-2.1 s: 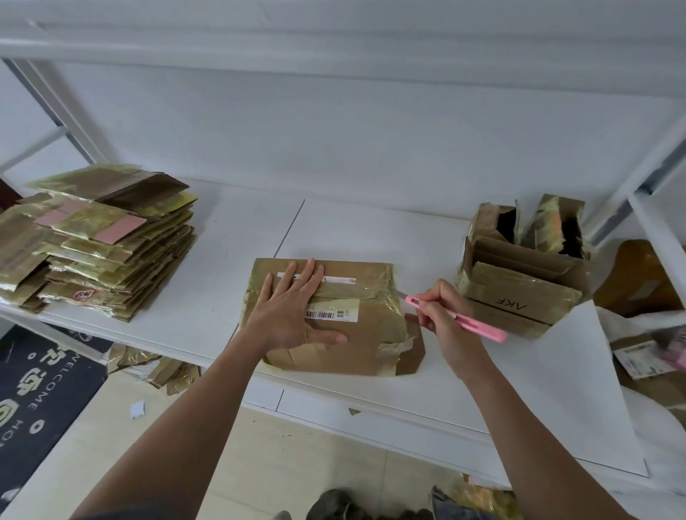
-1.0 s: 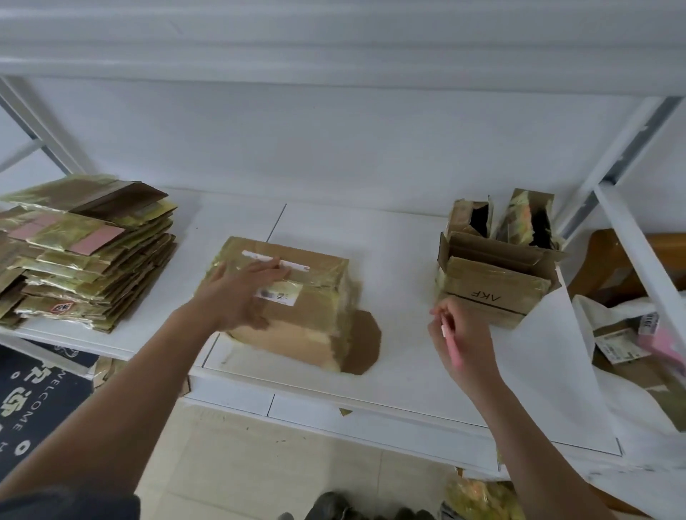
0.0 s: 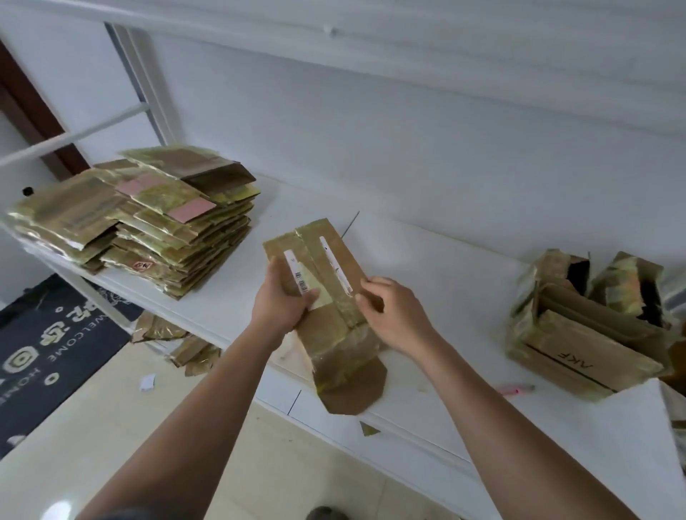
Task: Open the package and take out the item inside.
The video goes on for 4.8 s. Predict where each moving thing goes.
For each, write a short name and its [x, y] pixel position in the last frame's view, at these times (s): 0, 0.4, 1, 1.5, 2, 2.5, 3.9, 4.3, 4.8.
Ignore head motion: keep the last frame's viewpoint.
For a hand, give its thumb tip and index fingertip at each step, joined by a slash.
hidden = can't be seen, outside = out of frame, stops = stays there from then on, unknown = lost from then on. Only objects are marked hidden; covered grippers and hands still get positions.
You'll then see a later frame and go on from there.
larger taped cardboard box with white label strips: [325, 306] [319, 307] [323, 305] [327, 305] [349, 303] [346, 312] [339, 308] [341, 278] [341, 252]
left hand: [319, 288]/[285, 255] [313, 293]/[274, 257] [310, 295]/[273, 258] [315, 292]/[271, 252] [325, 276]/[295, 222] [304, 297]/[289, 234] [308, 264]/[313, 257] [283, 241]/[296, 240] [283, 276]/[284, 262]
right hand: [356, 293]/[360, 279] [323, 301]/[356, 296] [359, 282]/[365, 296] [323, 280]/[345, 221] [332, 253]/[381, 214] [366, 260]/[366, 224] [373, 297]/[377, 289] [378, 274]/[370, 271] [405, 286]/[438, 278]

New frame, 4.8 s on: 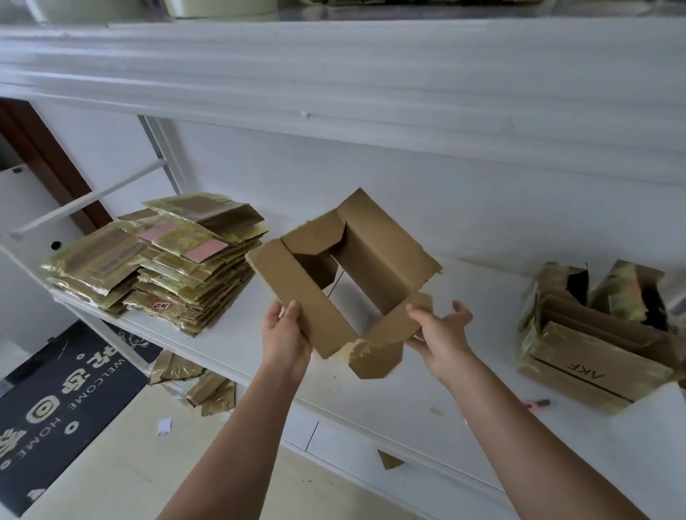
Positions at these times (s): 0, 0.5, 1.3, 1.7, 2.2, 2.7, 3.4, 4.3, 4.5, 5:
larger taped cardboard box with white label strips: [345, 279] [330, 303] [349, 343] [354, 352] [354, 357] [347, 323] [192, 256] [60, 233] [79, 233] [106, 241]
left hand: [293, 305]/[293, 291] [292, 302]/[249, 281] [252, 345]/[263, 350] [315, 386]/[313, 359] [285, 352]/[285, 346] [269, 315]/[268, 311] [114, 319]/[104, 316] [12, 269]/outside [37, 260]/[15, 260] [85, 271]/[88, 242]
right hand: [408, 307]/[440, 298] [400, 298]/[392, 271] [426, 360]/[389, 358] [380, 362]/[379, 341] [352, 376]/[368, 343] [360, 358]/[395, 327] [233, 288]/[276, 248] [94, 252]/[100, 235] [107, 255]/[111, 250] [113, 262]/[124, 253]

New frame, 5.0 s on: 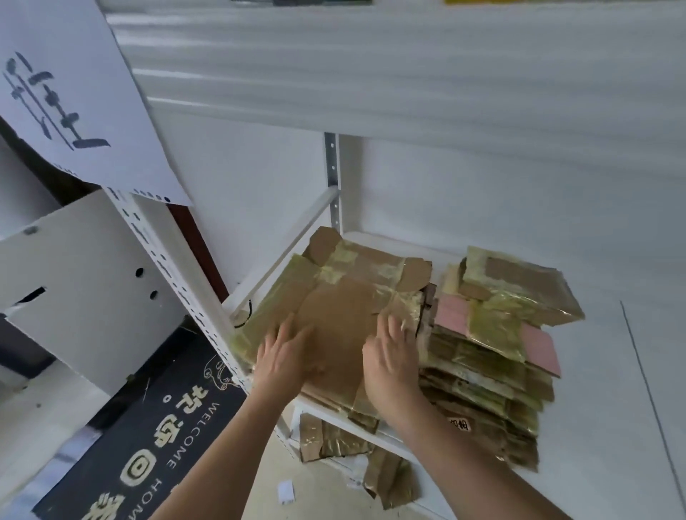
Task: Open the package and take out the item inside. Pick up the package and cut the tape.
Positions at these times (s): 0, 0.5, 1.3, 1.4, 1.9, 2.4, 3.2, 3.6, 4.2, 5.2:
left hand: [323, 363]/[312, 318] [323, 379]/[324, 332] [338, 333]/[330, 319] [384, 348]/[374, 329] outside outside outside outside outside outside
right hand: [376, 357]/[375, 339] [340, 370]/[349, 333] [394, 340]/[394, 319] [437, 355]/[438, 332] outside outside outside outside outside outside

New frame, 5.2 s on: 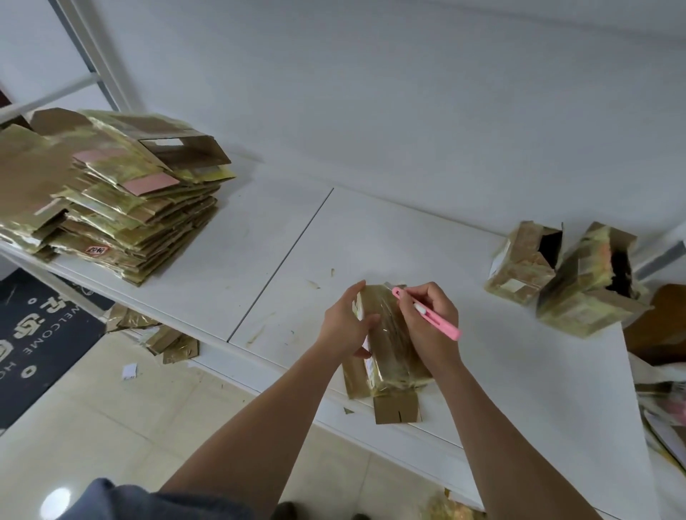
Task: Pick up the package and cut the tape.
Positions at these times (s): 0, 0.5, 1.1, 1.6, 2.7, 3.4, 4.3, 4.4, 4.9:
pink utility knife: [426, 312] [414, 325] [444, 396] [528, 424] [482, 378] [476, 416] [452, 392] [449, 396] [488, 374]
small AKF cardboard box: [388, 348] [383, 348] [382, 346] [381, 348] [384, 340] [383, 342] [371, 347] [364, 350] [365, 327]
left hand: [375, 315]/[364, 281] [373, 314]/[363, 282] [372, 313]/[364, 281] [370, 317]/[356, 287] [404, 342]/[401, 303] [400, 343]/[399, 304] [372, 326]/[352, 305] [386, 319]/[359, 305] [378, 349]/[399, 309]
right hand: [402, 294]/[405, 299] [394, 306]/[400, 316] [412, 366]/[423, 383] [494, 390]/[507, 401] [469, 350]/[466, 361] [458, 379]/[461, 392] [452, 357]/[450, 361] [445, 363]/[444, 365] [469, 343]/[465, 348]

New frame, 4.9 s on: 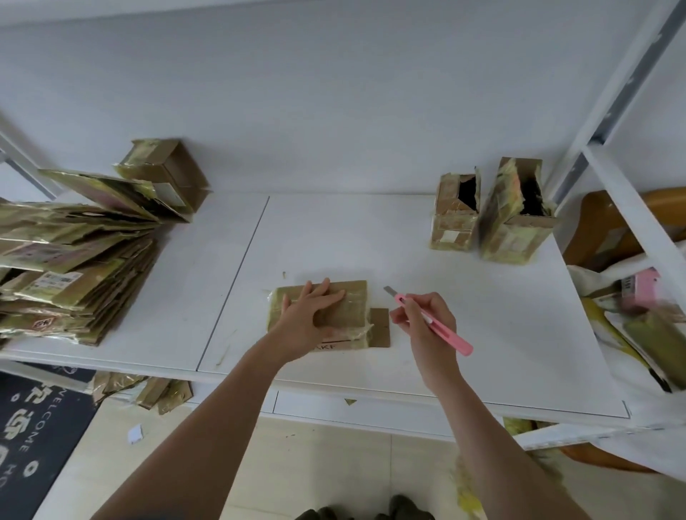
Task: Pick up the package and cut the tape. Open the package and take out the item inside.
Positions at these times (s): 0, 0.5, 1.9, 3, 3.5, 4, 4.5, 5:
pink utility knife: [432, 322] [411, 318] [421, 320] stops
small AKF cardboard box: [325, 316] [325, 318] [331, 331] [287, 337] [289, 338] [292, 337] [281, 338] [282, 273]
left hand: [332, 332]/[343, 289] [335, 331]/[342, 289] [305, 340]/[344, 311] [275, 335]/[250, 299] [276, 334]/[249, 301] [292, 323]/[253, 300] [257, 345]/[247, 309] [263, 309]/[234, 264]
right hand: [407, 300]/[405, 305] [387, 298]/[386, 309] [390, 305]/[381, 284] [290, 322]/[293, 306] [313, 326]/[313, 317] [310, 332]/[315, 325] [309, 334]/[313, 322] [293, 277]/[360, 245]

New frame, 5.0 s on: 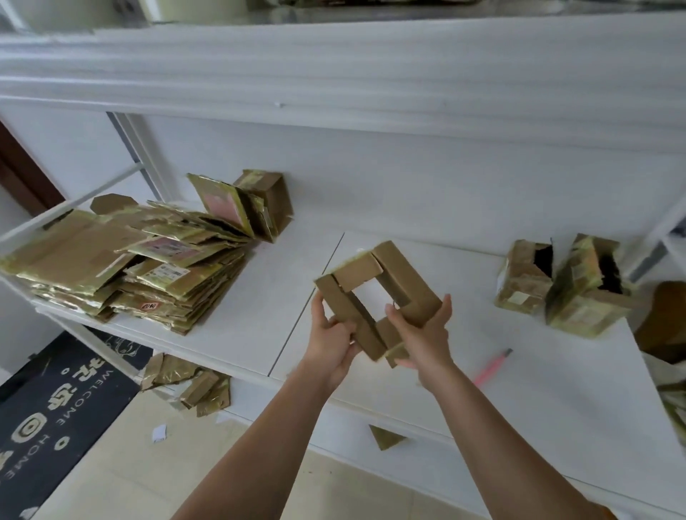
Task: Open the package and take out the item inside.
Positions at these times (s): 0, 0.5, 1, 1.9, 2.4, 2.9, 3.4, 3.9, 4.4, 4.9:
small AKF cardboard box: [377, 300] [358, 330] [354, 342] [339, 360] [336, 355] [282, 267] [204, 211] [183, 177] [172, 235] [153, 231]
left hand: [357, 328]/[338, 285] [333, 336]/[281, 303] [292, 369]/[305, 341] [299, 369]/[304, 351] [299, 334]/[298, 335] [238, 280]/[234, 284] [164, 235]/[151, 242] [143, 191]/[136, 175] [149, 229]/[145, 221] [113, 224]/[115, 217]
right hand: [390, 306]/[447, 289] [404, 346]/[391, 293] [408, 371]/[368, 334] [346, 374]/[350, 346] [347, 375]/[351, 343] [301, 290]/[344, 257] [227, 229]/[246, 206] [206, 183]/[217, 159] [196, 236]/[205, 216] [195, 200]/[220, 194]

